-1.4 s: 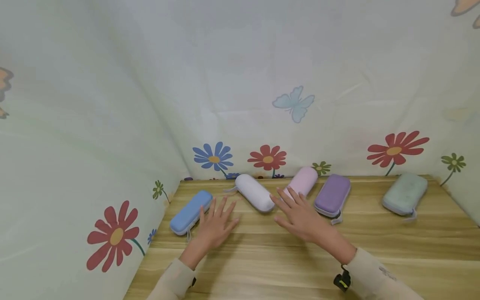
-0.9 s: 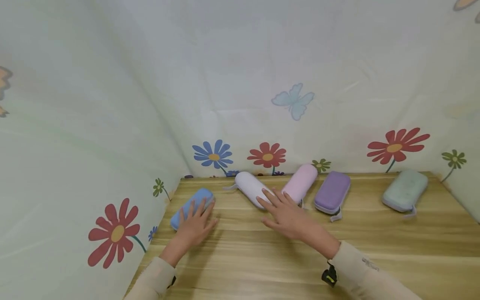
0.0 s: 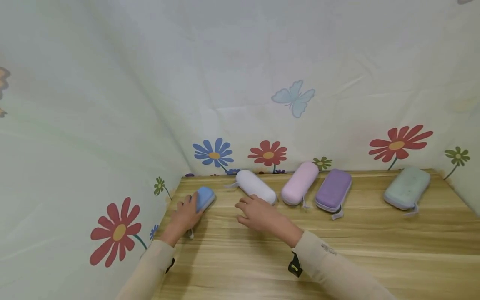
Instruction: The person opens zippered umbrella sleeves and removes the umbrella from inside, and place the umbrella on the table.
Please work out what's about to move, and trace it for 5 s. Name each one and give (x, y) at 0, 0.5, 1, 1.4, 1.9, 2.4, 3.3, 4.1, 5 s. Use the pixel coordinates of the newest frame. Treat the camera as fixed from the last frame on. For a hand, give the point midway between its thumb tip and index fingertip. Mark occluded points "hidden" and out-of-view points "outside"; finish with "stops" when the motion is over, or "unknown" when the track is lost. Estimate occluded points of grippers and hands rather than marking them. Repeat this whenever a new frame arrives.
blue zippered umbrella case: (194, 207) (199, 211) (206, 215) (206, 214) (213, 215) (214, 221) (214, 222) (215, 220) (213, 210)
left hand: (196, 199) (200, 206) (205, 206) (200, 203) (210, 209) (214, 212) (212, 212) (211, 209) (209, 200)

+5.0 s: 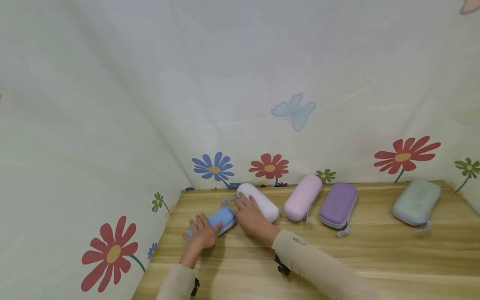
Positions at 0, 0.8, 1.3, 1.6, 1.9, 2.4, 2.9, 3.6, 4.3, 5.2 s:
blue zippered umbrella case: (213, 227) (220, 236) (223, 224) (222, 220) (221, 217) (222, 218) (217, 222) (222, 242) (222, 236) (222, 226)
left hand: (209, 216) (223, 221) (221, 210) (218, 205) (216, 202) (211, 198) (205, 199) (225, 231) (221, 217) (219, 209)
right hand: (235, 216) (235, 211) (233, 218) (233, 219) (235, 225) (237, 222) (235, 228) (237, 216) (237, 217) (231, 226)

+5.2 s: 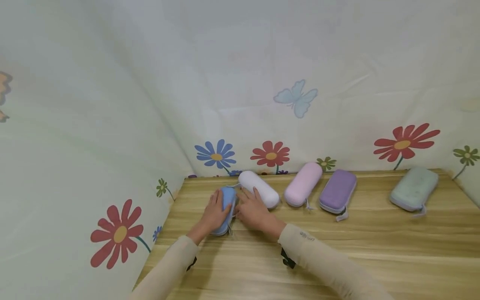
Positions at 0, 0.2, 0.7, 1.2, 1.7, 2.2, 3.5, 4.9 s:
blue zippered umbrella case: (224, 211) (225, 213) (226, 215) (226, 214) (219, 221) (220, 217) (216, 204) (217, 203)
folded teal umbrella: hidden hidden hidden (233, 210) (231, 212) (232, 211) (226, 201) (227, 200)
left hand: (221, 195) (225, 198) (233, 207) (219, 218) (209, 220) (210, 211) (209, 198) (207, 200)
right hand: (233, 210) (237, 201) (247, 194) (247, 195) (237, 199) (235, 201) (227, 200) (222, 200)

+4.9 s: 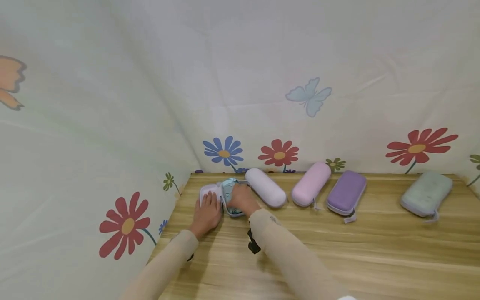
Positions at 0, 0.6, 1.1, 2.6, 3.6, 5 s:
blue zippered umbrella case: (223, 199) (221, 199) (221, 198) (217, 187) (218, 188) (214, 186)
folded teal umbrella: (233, 197) (232, 195) (234, 194) (234, 227) (228, 230) (213, 229)
left hand: (213, 195) (214, 195) (214, 194) (210, 186) (213, 186) (219, 206)
right hand: (228, 197) (228, 196) (231, 194) (232, 229) (227, 224) (299, 185)

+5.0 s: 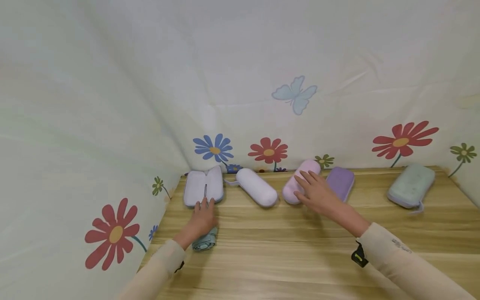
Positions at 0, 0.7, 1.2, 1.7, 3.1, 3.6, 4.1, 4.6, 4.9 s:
white capsule-shaped umbrella case: (257, 187) (257, 187) (257, 187) (257, 187) (252, 193) (251, 194) (260, 206) (263, 217) (264, 219)
folded teal umbrella: (205, 232) (192, 233) (185, 228) stops
left hand: (210, 208) (199, 209) (227, 190) (252, 174) (250, 183) (247, 183) (256, 202) (260, 205) (262, 202)
right hand: (290, 183) (293, 186) (289, 184) (284, 186) (284, 183) (283, 184) (285, 190) (277, 205) (277, 208)

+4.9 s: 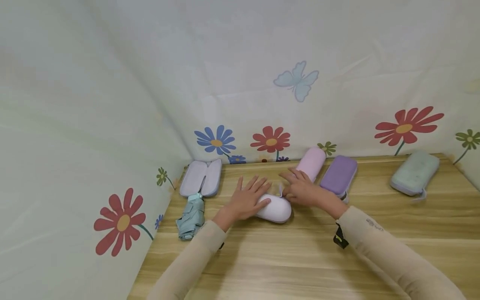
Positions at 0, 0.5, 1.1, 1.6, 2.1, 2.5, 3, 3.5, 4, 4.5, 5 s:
white capsule-shaped umbrella case: (267, 207) (267, 208) (266, 208) (267, 203) (263, 197) (262, 197) (264, 200) (262, 201) (265, 197) (266, 193) (268, 195)
left hand: (265, 190) (267, 197) (267, 200) (268, 193) (267, 188) (264, 186) (264, 188) (263, 198) (265, 191) (266, 185) (271, 176)
right hand: (280, 196) (280, 199) (279, 197) (284, 193) (290, 194) (287, 194) (285, 195) (280, 185) (277, 189) (274, 195) (277, 195)

